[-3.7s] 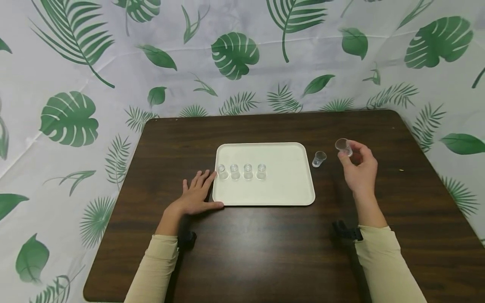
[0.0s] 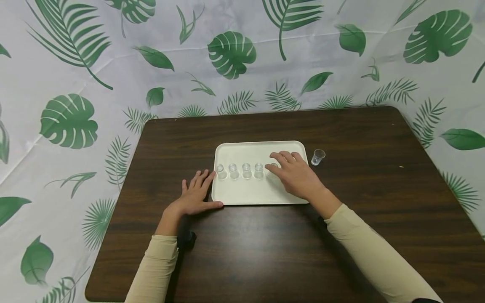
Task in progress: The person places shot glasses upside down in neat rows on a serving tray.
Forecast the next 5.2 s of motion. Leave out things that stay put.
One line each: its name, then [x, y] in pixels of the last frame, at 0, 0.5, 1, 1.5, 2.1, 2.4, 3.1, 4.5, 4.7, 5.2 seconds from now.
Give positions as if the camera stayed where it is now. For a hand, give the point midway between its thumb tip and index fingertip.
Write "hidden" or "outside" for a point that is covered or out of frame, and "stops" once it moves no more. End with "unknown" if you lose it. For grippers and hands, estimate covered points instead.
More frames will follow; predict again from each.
clear shot glass: [318, 157] [318, 157] [318, 156] [319, 156] [319, 156] [321, 154] [327, 138] [289, 168] stops
right hand: [276, 171] [308, 147] [320, 154] [318, 158] [319, 159] [322, 157] [329, 140] [296, 165] [293, 168] [292, 170]

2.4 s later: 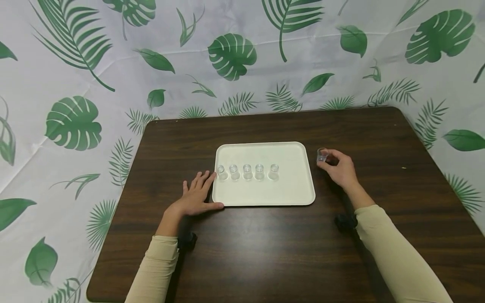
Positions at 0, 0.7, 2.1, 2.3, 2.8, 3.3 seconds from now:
clear shot glass: [322, 155] [328, 140] [290, 169] [288, 171] stops
right hand: [323, 158] [329, 141] [297, 167] [294, 169] stops

